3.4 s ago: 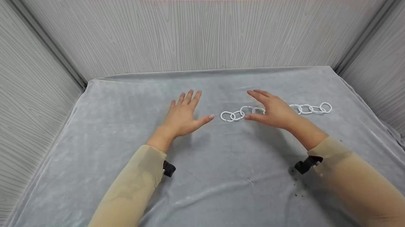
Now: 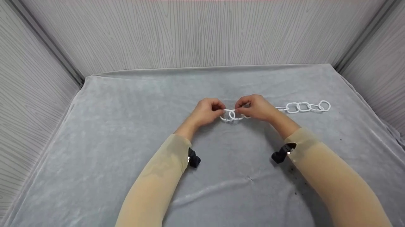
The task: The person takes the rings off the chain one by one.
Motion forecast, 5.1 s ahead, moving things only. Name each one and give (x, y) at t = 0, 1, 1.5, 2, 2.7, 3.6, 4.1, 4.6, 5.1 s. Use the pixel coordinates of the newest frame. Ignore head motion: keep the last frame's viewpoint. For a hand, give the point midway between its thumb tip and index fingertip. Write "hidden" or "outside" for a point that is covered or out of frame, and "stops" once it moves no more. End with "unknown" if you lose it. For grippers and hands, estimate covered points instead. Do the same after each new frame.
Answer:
white plastic ring: (227, 115) (223, 116) (221, 115) (220, 116) (219, 117) (219, 117) stops
white plastic ring: (237, 115) (233, 119) (231, 119) (229, 121) stops
white plastic chain: (285, 108) (277, 112) (276, 112) (274, 112) stops
left hand: (222, 108) (218, 110) (216, 109) (214, 110) (214, 110) (214, 112) (212, 115) stops
right hand: (233, 108) (231, 112) (230, 112) (228, 113) (228, 113) (228, 114) stops

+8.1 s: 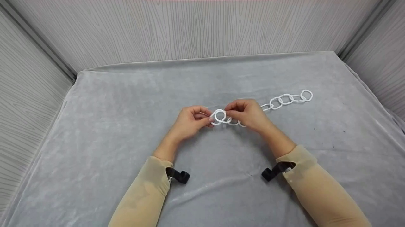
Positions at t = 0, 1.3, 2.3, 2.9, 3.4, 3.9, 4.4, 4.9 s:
white plastic ring: (218, 117) (218, 119) (206, 114) (203, 116) (202, 117) stops
left hand: (211, 115) (211, 117) (199, 112) (196, 113) stops

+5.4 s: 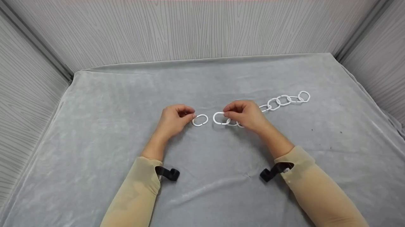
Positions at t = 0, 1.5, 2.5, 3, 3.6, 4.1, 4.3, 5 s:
left hand: (193, 112) (209, 115) (210, 116) (211, 118) (211, 118) (210, 117) (209, 116) (206, 115)
right hand: (222, 110) (219, 112) (218, 114) (218, 114) (218, 114) (220, 111) (223, 108) (229, 107)

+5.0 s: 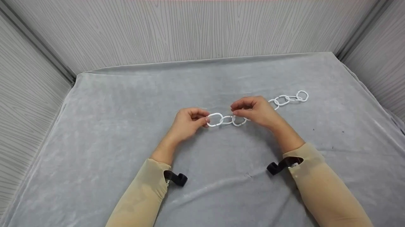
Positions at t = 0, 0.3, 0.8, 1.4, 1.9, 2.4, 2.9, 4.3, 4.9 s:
right hand: (230, 108) (230, 109) (229, 112) (228, 114) (229, 114) (229, 114) (229, 113) (227, 113) (225, 114)

